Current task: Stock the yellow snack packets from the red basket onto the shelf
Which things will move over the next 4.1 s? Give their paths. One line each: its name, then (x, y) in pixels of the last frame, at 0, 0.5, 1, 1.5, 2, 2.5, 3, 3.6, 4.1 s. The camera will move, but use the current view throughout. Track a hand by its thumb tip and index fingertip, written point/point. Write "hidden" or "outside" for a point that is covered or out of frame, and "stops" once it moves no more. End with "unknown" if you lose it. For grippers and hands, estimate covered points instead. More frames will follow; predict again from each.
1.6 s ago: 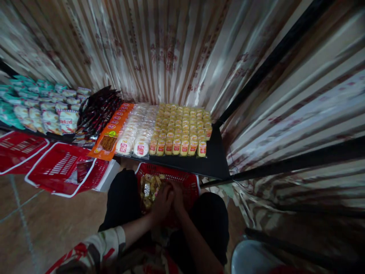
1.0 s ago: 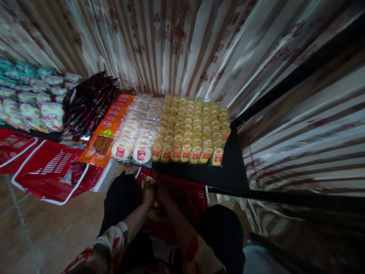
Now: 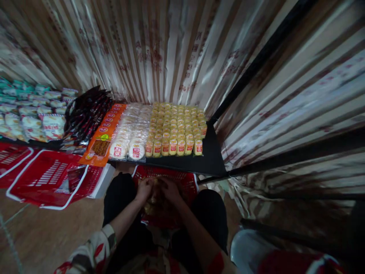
yellow snack packet with red label: (155, 182) (171, 183) (194, 172) (219, 149) (208, 135) (204, 133) stops
left hand: (153, 181)/(155, 180) (172, 182)/(169, 181) (193, 166)/(193, 165) (214, 153)/(217, 146) (204, 159)/(210, 152) (201, 158)/(208, 152) (201, 162)/(207, 155) (199, 166)/(204, 156) (194, 171)/(201, 165)
right hand: (161, 186)/(156, 179) (172, 188)/(170, 180) (193, 179)/(197, 165) (215, 155)/(220, 148) (206, 139)/(210, 134) (206, 139)/(207, 133) (208, 139)/(211, 134) (204, 150)/(201, 145) (201, 151)/(202, 145)

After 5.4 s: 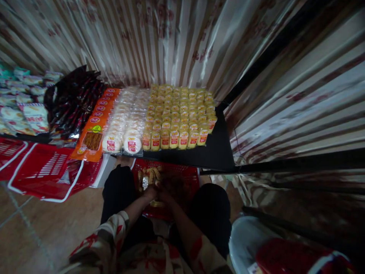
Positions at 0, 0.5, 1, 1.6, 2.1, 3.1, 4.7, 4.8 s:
yellow snack packet with red label: hidden hidden (172, 186) (217, 159) (222, 136) (211, 130) stops
left hand: (158, 192)/(160, 192) (156, 193)/(157, 191) (168, 193)/(170, 185) (209, 170)/(211, 157) (220, 154)/(219, 143) (215, 148)/(211, 138) (158, 193)/(161, 191) unknown
right hand: (152, 190)/(152, 186) (160, 191)/(158, 191) (174, 193)/(174, 186) (218, 168)/(218, 160) (221, 143)/(222, 136) (214, 135)/(214, 128) unknown

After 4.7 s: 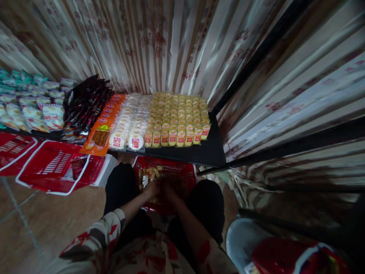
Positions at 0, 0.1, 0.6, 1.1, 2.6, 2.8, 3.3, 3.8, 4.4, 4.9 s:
yellow snack packet with red label: hidden hidden hidden hidden (194, 174) (201, 172) (210, 161) (214, 139) (209, 135) (207, 137)

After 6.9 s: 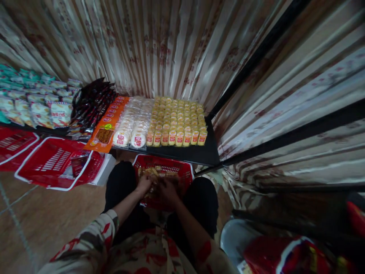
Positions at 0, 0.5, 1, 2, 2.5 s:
yellow snack packet with red label: (153, 179) (162, 185) (165, 183) (185, 165) (198, 149)
right hand: (160, 184)/(157, 179) (167, 185)/(164, 181) (171, 183)/(168, 183) (192, 173)/(189, 170) (203, 153)/(201, 148)

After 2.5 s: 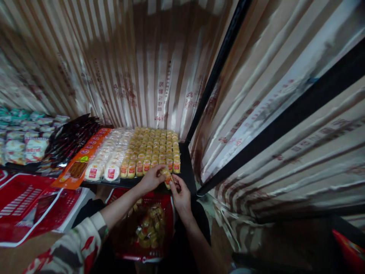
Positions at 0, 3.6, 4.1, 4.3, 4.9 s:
yellow snack packet with red label: (167, 177) (178, 137) stops
left hand: (165, 176)/(167, 167) (127, 218)/(127, 212) (137, 229)/(139, 223) (140, 227)/(140, 224) (134, 204)/(131, 200)
right hand: (172, 182)/(171, 176) (141, 230)/(137, 228) (139, 240)/(133, 227) (137, 241)/(131, 231) (141, 215)/(140, 209)

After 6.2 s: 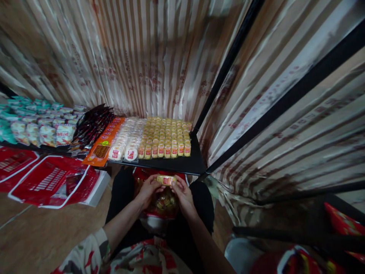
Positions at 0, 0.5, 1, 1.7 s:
yellow snack packet with red label: (167, 180) (181, 165) (196, 134) (193, 127)
left hand: (163, 182)/(161, 176) (181, 171)/(175, 169) (191, 140)/(193, 136) (189, 129)/(193, 128)
right hand: (173, 183)/(174, 177) (186, 164)/(187, 163) (198, 134)/(199, 131) (195, 130)/(196, 128)

